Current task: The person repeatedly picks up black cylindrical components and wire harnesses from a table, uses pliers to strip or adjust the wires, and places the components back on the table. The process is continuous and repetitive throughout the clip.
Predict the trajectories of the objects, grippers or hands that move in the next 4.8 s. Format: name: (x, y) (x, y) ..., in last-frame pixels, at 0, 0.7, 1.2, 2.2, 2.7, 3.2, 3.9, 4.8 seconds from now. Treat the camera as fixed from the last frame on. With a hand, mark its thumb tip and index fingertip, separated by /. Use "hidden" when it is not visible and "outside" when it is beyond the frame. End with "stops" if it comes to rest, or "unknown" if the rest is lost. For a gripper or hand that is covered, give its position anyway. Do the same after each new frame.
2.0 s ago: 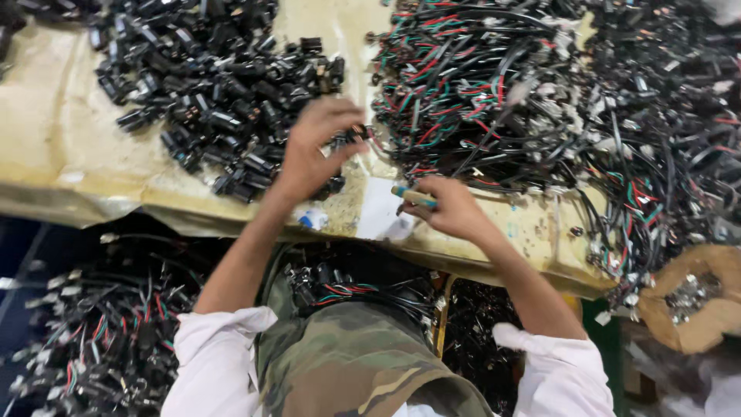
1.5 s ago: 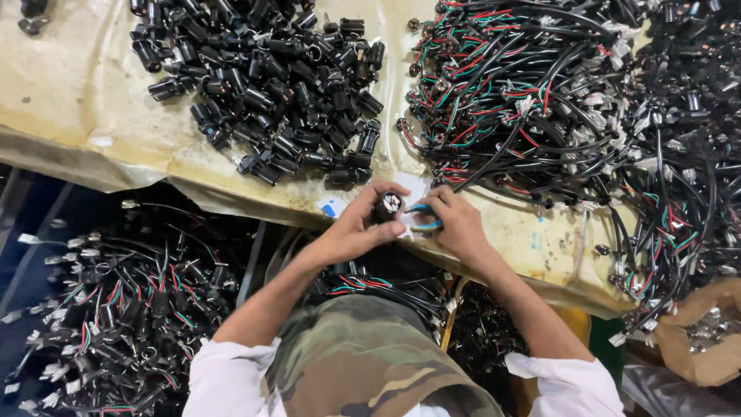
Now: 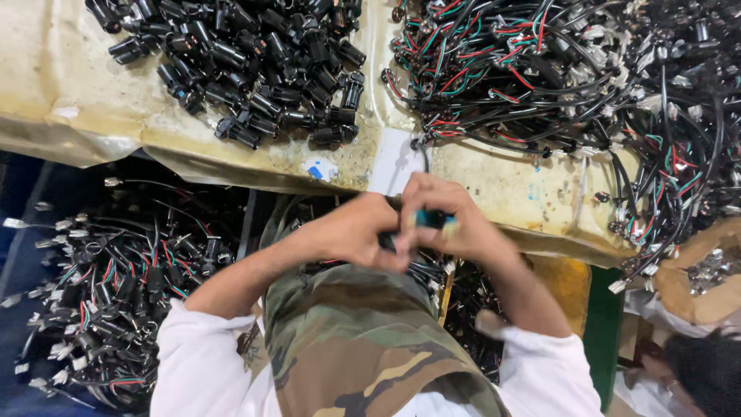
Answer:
blue-handled pliers: (433, 220) (427, 219) (470, 251) (416, 216) (494, 272) (392, 281) (364, 210) (352, 230)
black cylindrical component: (389, 241) (382, 230) (379, 225) (380, 227) (408, 296) (333, 280) hidden hidden
black wire harness: (425, 164) (427, 170) (453, 186) (436, 168) (434, 216) (424, 246) hidden hidden
left hand: (401, 266)/(401, 247) (397, 243)/(393, 229) (377, 224)/(386, 236) (394, 239)/(390, 222) (432, 307)/(418, 292) (336, 288)/(343, 269) (314, 142)/(310, 118) (263, 148)/(256, 135)
right hand: (399, 236)/(410, 220) (395, 225)/(409, 221) (421, 249)/(438, 235) (389, 222)/(396, 216) (504, 290)/(465, 289) (388, 292)/(392, 271) (361, 233)/(370, 189) (365, 239)/(361, 220)

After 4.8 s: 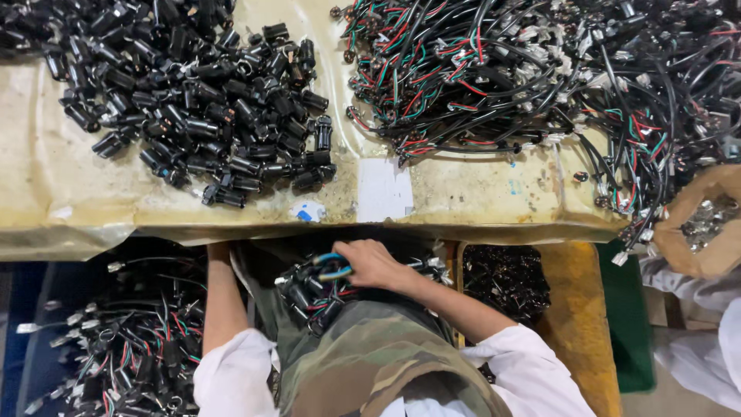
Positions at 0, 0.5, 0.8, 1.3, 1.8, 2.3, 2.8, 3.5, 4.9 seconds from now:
blue-handled pliers: (336, 266) (431, 219) (399, 166) (432, 153) (407, 171) (362, 205) (397, 264) (468, 276) (380, 206)
black cylindrical component: hidden hidden hidden hidden (271, 99) (325, 207) (362, 274) (395, 314) hidden
black wire harness: hidden hidden hidden hidden hidden (415, 165) (386, 202) (397, 241) hidden
left hand: (237, 207)/(228, 196) (295, 280)/(289, 265) (320, 256)/(318, 235) (289, 136)/(279, 118) (290, 111)/(279, 83) (315, 203)/(333, 173) (381, 297)/(370, 276) (417, 320)/(399, 306) (302, 226)/(325, 227)
right hand: (351, 272)/(343, 254) (408, 214)/(414, 193) (404, 176)/(401, 153) (425, 169)/(421, 146) (379, 166)/(380, 170) (370, 219)/(360, 197) (377, 284)/(379, 265) (473, 297)/(446, 301) (373, 215)/(377, 195)

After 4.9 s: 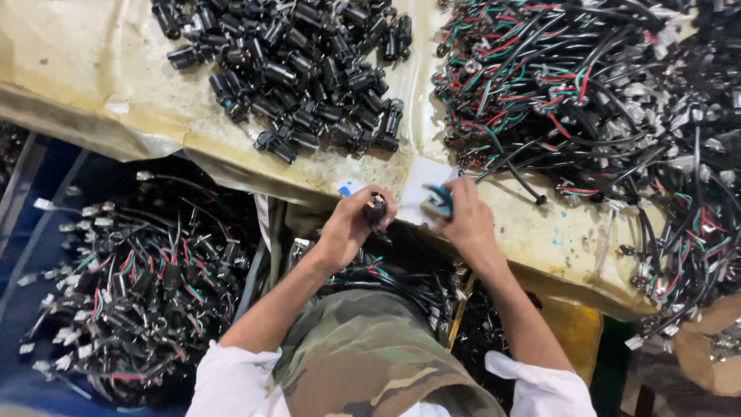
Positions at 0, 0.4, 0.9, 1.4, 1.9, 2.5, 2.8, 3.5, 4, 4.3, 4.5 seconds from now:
blue-handled pliers: (439, 202) (437, 205) (448, 246) (523, 301) (476, 176) (436, 200) (441, 191) (471, 256) (535, 298) (533, 274) (529, 205)
black cylindrical component: (374, 210) (393, 216) (398, 247) (427, 312) hidden hidden hidden hidden hidden hidden hidden
black wire harness: (492, 169) (488, 170) (455, 189) (468, 234) (407, 278) hidden hidden hidden hidden hidden hidden
black cylindrical component: hidden hidden hidden hidden hidden (402, 119) (408, 165) (418, 260) (432, 313) (434, 293) (364, 291)
black wire harness: hidden hidden hidden hidden hidden (507, 185) (503, 175) (468, 194) (474, 233) (476, 227) (417, 327)
left hand: (371, 195)/(390, 203) (406, 225)/(407, 213) (414, 270)/(409, 254) (451, 322)/(441, 308) (364, 294)/(386, 268) (405, 136)/(393, 118) (423, 175)/(408, 148) (429, 286)/(429, 265) (440, 328)/(433, 310) (438, 316)/(439, 299) (379, 325)/(398, 320)
right hand: (429, 208)/(441, 190) (437, 211)/(441, 193) (419, 240)/(426, 231) (517, 316)/(483, 312) (469, 184)/(479, 167) (431, 209)/(436, 186) (437, 199)/(441, 182) (444, 265)/(452, 251) (567, 330)/(505, 315) (532, 292)/(497, 285) (475, 196)/(493, 196)

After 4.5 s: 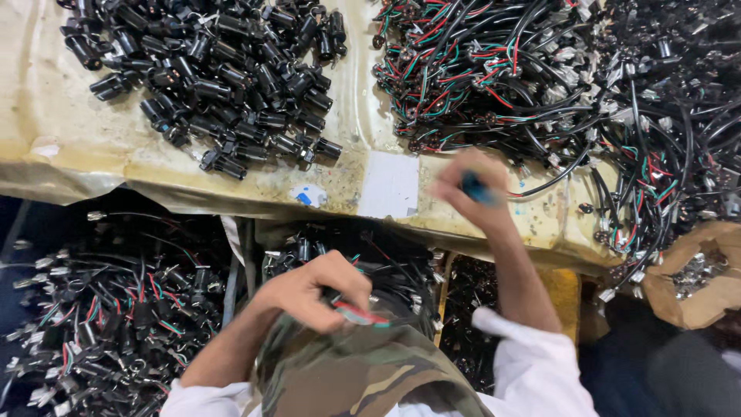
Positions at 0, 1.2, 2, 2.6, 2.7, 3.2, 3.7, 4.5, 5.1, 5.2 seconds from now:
blue-handled pliers: (477, 188) (417, 201) (511, 277) (449, 171) (418, 175) (579, 162) (378, 198) (435, 212) (405, 198) (424, 204)
black cylindrical component: hidden (366, 220) (395, 285) (334, 306) hidden hidden hidden hidden hidden hidden
black wire harness: hidden (453, 156) (382, 220) (394, 332) (389, 288) hidden hidden hidden hidden hidden
black cylindrical component: hidden hidden hidden hidden hidden (290, 146) (340, 180) (362, 229) stops
black wire harness: hidden hidden hidden hidden hidden hidden (431, 162) (452, 166) (450, 156) (457, 159)
left hand: (351, 328)/(369, 320) (403, 234)/(378, 204) (410, 293)/(409, 279) (349, 331)/(358, 324) (355, 295)/(366, 269) (280, 153)/(292, 121) (353, 192)/(345, 163) (386, 251)/(379, 226) (383, 240)/(385, 227) (387, 242)/(388, 227)
right hand: (426, 186)/(443, 184) (407, 209)/(415, 192) (490, 319)/(461, 287) (424, 183)/(436, 173) (421, 180)/(427, 162) (538, 148)/(531, 149) (385, 207)/(376, 186) (408, 216)/(418, 210) (407, 205)/(405, 190) (400, 210)/(411, 198)

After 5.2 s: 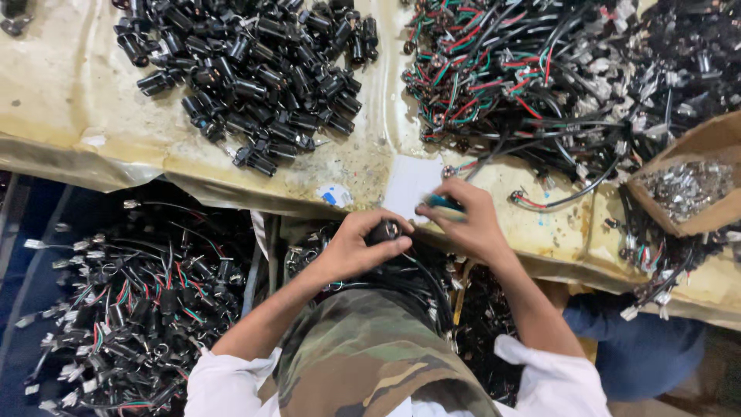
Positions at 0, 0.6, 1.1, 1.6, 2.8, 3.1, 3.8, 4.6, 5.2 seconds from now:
blue-handled pliers: (445, 207) (495, 267) (524, 293) (498, 166) (683, 204) (437, 263) (503, 277) (547, 130) (539, 128)
black cylindrical component: (383, 232) (393, 259) (416, 288) hidden hidden hidden hidden hidden hidden
black wire harness: (482, 164) (436, 203) (448, 230) hidden hidden hidden hidden hidden hidden
black cylindrical component: hidden hidden hidden hidden (386, 210) (397, 272) (420, 290) hidden hidden
black wire harness: hidden hidden hidden hidden hidden (421, 196) (438, 217) hidden hidden
left hand: (406, 244)/(407, 229) (411, 265)/(412, 250) (424, 303)/(426, 281) (350, 251)/(368, 232) (404, 228)/(412, 210) (413, 296)/(415, 277) (438, 310)/(430, 293) (447, 227)/(458, 207) (502, 118)/(515, 107)
right hand: (420, 213)/(432, 201) (438, 253)/(452, 244) (519, 293)/(490, 293) (469, 170)/(481, 163) (607, 178)/(620, 188) (416, 276)/(420, 251) (506, 292)/(469, 290) (523, 125)/(523, 128) (524, 123)/(536, 116)

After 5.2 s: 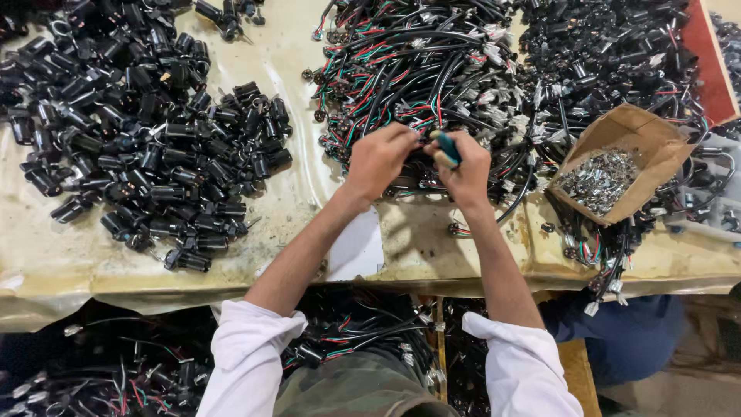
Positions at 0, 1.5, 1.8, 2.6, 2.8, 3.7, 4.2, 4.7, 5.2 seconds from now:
blue-handled pliers: (446, 149) (344, 240) (351, 242) (419, 310) (444, 313) (548, 233) (338, 240) (352, 243) (381, 292)
black cylindrical component: hidden (301, 173) (298, 239) (347, 317) (383, 356) hidden hidden hidden hidden
black wire harness: (424, 134) (385, 187) (377, 189) (357, 246) (366, 274) hidden hidden hidden hidden
black cylindrical component: hidden hidden hidden hidden hidden hidden (284, 212) (321, 269) (350, 313)
black wire harness: hidden hidden hidden hidden hidden (502, 195) (384, 193) (386, 191) (345, 233)
left hand: (411, 149)/(419, 137) (312, 189)/(301, 165) (325, 239)/(298, 223) (365, 321)/(359, 308) (392, 368)/(379, 356) (284, 247)/(293, 219) (303, 213)/(274, 197) (336, 278)/(334, 261) (366, 328)/(354, 308)
right hand: (432, 148)/(441, 140) (356, 251)/(343, 228) (355, 248)/(351, 233) (374, 311)/(389, 302) (473, 341)/(433, 334) (509, 206)/(515, 207) (352, 250)/(339, 225) (351, 250)/(350, 229) (349, 311)/(358, 290)

